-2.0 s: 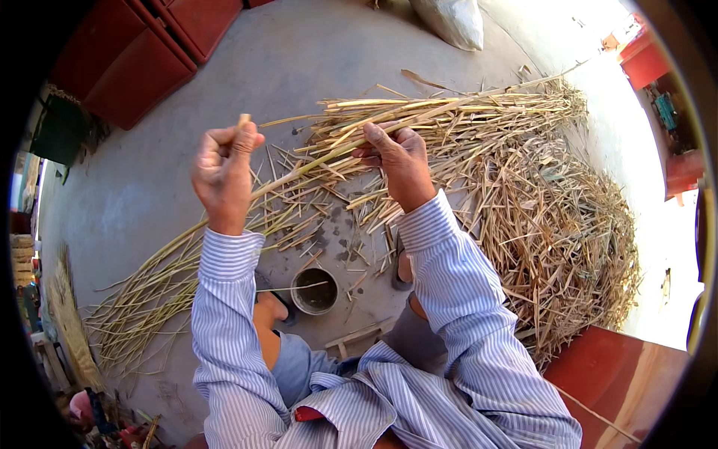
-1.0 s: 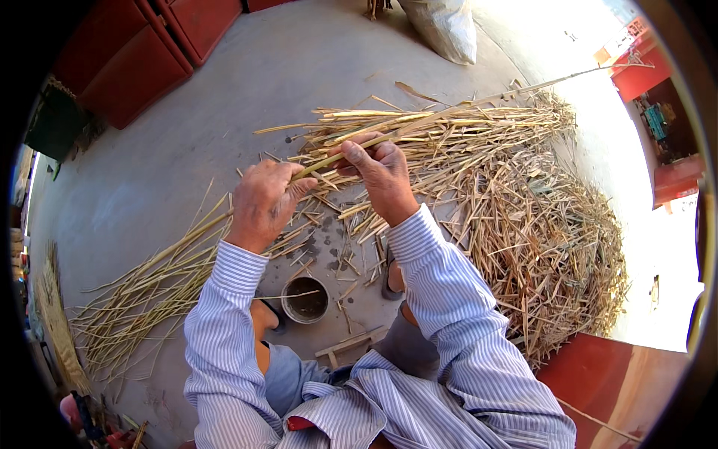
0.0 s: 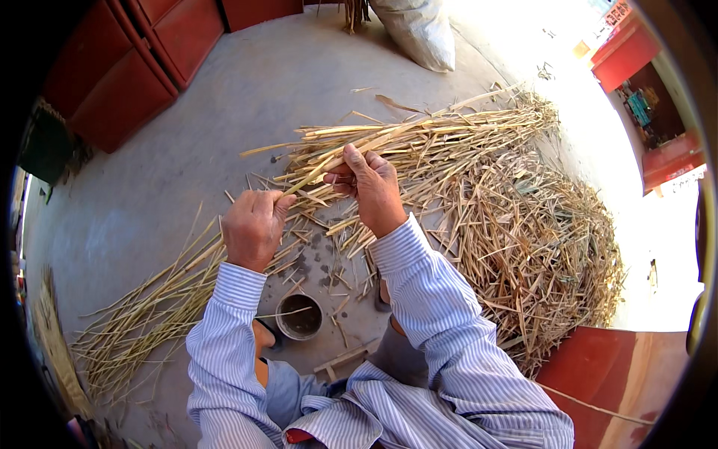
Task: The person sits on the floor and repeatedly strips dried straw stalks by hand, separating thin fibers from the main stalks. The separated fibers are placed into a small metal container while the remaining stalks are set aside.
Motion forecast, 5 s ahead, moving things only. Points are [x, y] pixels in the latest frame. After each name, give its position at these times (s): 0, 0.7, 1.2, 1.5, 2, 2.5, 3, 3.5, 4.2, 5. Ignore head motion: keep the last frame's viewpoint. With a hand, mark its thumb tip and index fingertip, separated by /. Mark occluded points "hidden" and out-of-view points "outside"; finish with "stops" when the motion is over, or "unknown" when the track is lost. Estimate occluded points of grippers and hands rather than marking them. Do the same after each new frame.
long dried reed stalk: [342, 157] [343, 158] [344, 172] [326, 175] [331, 169] [334, 161] [327, 176] [327, 176] [334, 157] [340, 158]
left hand: [292, 199]/[276, 199] [273, 207]/[263, 217] [282, 214]/[264, 216] [283, 209]/[269, 209] [272, 204]/[264, 205] [267, 202]/[256, 204] [275, 208]/[271, 208] [270, 196]/[268, 200] [249, 216]/[245, 219] [279, 204]/[264, 210]
right hand: [348, 148]/[337, 162] [359, 142]/[348, 139] [354, 143]/[345, 158] [327, 163]/[319, 178] [351, 150]/[351, 162] [374, 142]/[365, 145] [332, 166]/[327, 163] [326, 175]/[321, 169] [365, 141]/[354, 138] [347, 142]/[339, 155]

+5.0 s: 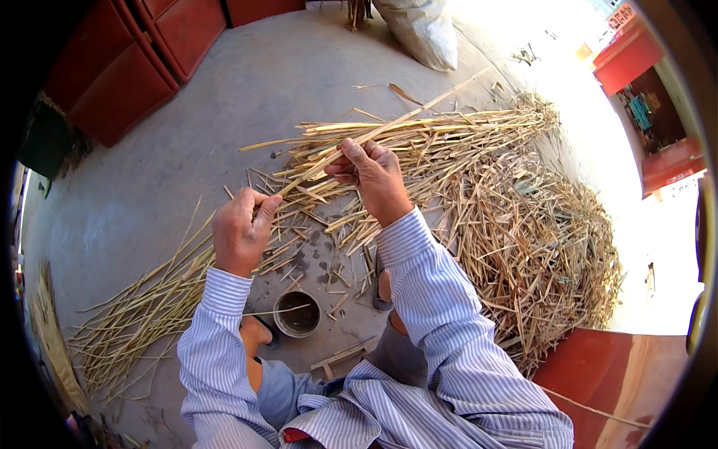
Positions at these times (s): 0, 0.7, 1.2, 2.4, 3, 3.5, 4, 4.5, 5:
long dried reed stalk: [342, 154] [313, 167] [313, 164] [312, 157] [294, 175] [297, 171] [296, 182] [288, 180] [304, 168]
left hand: [280, 199]/[264, 206] [254, 216]/[246, 232] [268, 199]/[254, 207] [244, 212]/[231, 224] [266, 203]/[255, 197] [252, 211]/[237, 204] [185, 182]/[182, 182] [237, 195]/[234, 200] [240, 223]/[226, 225]
right hand: [350, 138]/[341, 151] [328, 153]/[315, 152] [331, 145]/[331, 165] [378, 131]/[369, 127] [307, 155]/[305, 163] [292, 164]/[289, 174] [304, 164]/[299, 179] [301, 166]/[298, 168] [337, 140]/[330, 141]

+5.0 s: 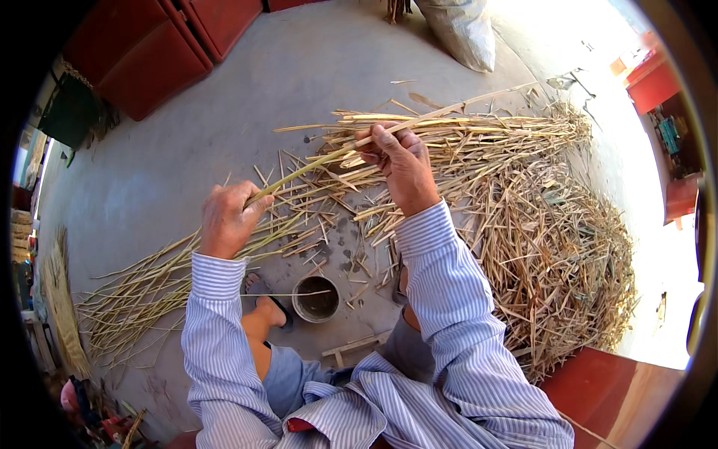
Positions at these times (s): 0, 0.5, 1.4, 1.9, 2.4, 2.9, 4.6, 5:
long dried reed stalk: [342, 152] [344, 155] [348, 156] [325, 155] [318, 174] [317, 172] [327, 169] [322, 179]
left hand: [272, 201]/[256, 202] [312, 180]/[299, 182] [288, 216]/[277, 222] [267, 211]/[254, 217] [298, 201]/[283, 186] [290, 192]/[279, 186] [292, 195]/[288, 192] [255, 181]/[235, 177]
right hand: [379, 127]/[370, 128] [349, 145]/[345, 146] [394, 108]/[385, 118] [370, 155]/[376, 139] [330, 154]/[326, 159] [327, 153]/[323, 163] [348, 154]/[349, 147] [362, 157]/[366, 150]

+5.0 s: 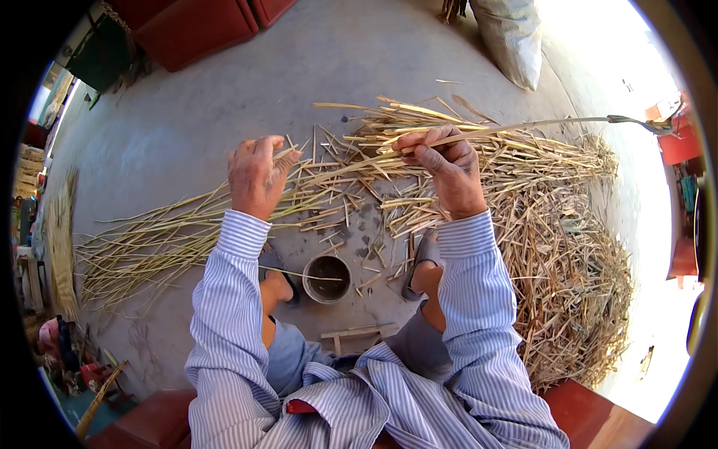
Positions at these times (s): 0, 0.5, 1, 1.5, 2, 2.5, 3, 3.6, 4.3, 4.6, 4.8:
long dried reed stalk: [376, 159] [379, 153] [383, 152] [394, 141] [394, 139] [387, 143] [379, 145] [379, 143] [379, 160] stops
left hand: [301, 148]/[279, 140] [335, 173]/[332, 173] [332, 163]/[330, 176] [330, 175]/[312, 178] [302, 175]/[287, 189] [269, 179]/[258, 193] [330, 142]/[322, 139] [331, 166]/[321, 154] [330, 174]/[319, 166] [330, 174]/[325, 174] [316, 163]/[313, 166]
right hand: [421, 146]/[426, 141] [428, 138]/[428, 134] [419, 138]/[412, 130] [423, 123]/[413, 127] [421, 123]/[410, 122] [489, 117]/[477, 117] [414, 127]/[405, 133] [442, 122]/[434, 127] [436, 129]/[432, 123] stops

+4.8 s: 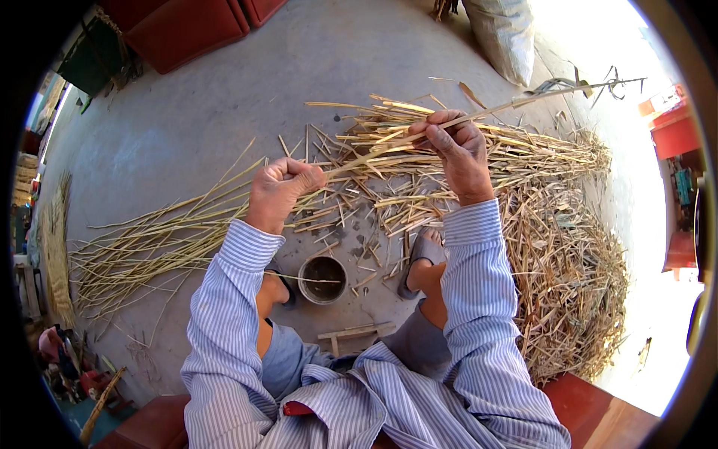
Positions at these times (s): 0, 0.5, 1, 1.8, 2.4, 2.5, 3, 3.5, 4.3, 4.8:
long dried reed stalk: [370, 156] [373, 151] [356, 156] [382, 155] [379, 156] [380, 154] [380, 156] [377, 145] [349, 135] [345, 147]
left hand: [310, 163]/[307, 166] [332, 173]/[322, 178] [346, 169]/[328, 156] [341, 136]/[338, 140] [353, 175]/[346, 171] [351, 173]/[348, 171] [322, 171]/[309, 154] [337, 157]/[328, 147] [264, 165]/[243, 167] [279, 186]/[262, 182]
right hand: [435, 126]/[430, 120] [436, 123]/[431, 121] [372, 142]/[369, 140] [412, 136]/[403, 135] [435, 124]/[425, 129] [435, 124]/[426, 128] [449, 124]/[442, 130] [448, 119]/[442, 129] [463, 122]/[455, 122] [442, 115]/[432, 118]

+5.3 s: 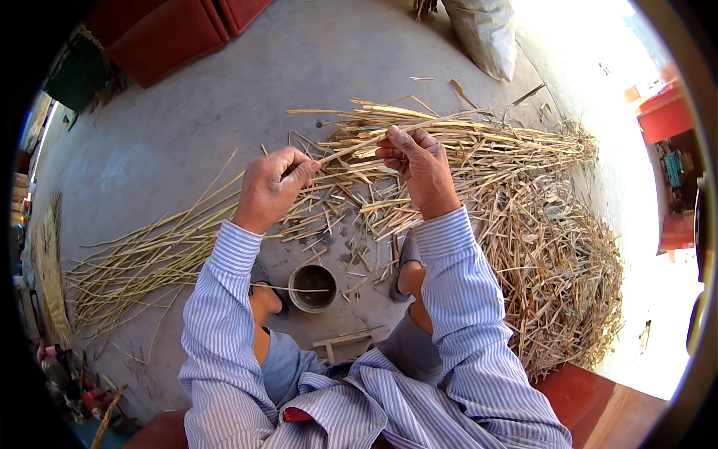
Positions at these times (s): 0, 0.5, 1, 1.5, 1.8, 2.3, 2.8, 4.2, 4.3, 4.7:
long dried reed stalk: [342, 152] [347, 167] [331, 170] [329, 177] [325, 159] [309, 163] [335, 169] stops
left hand: [317, 166]/[309, 169] [294, 137]/[292, 141] [320, 187]/[308, 175] [269, 155]/[252, 149] [294, 179]/[280, 178] [275, 198]/[253, 199] [334, 183]/[323, 180] [305, 170]/[295, 165] [276, 152]/[271, 153] [319, 180]/[311, 171]
right hand: [393, 129]/[387, 136] [385, 139]/[377, 143] [397, 130]/[392, 134] [411, 128]/[405, 132] [411, 125]/[404, 129] [398, 119]/[392, 115] [377, 128]/[364, 136] [394, 121]/[390, 137] [392, 121]/[390, 135] [387, 122]/[385, 137]

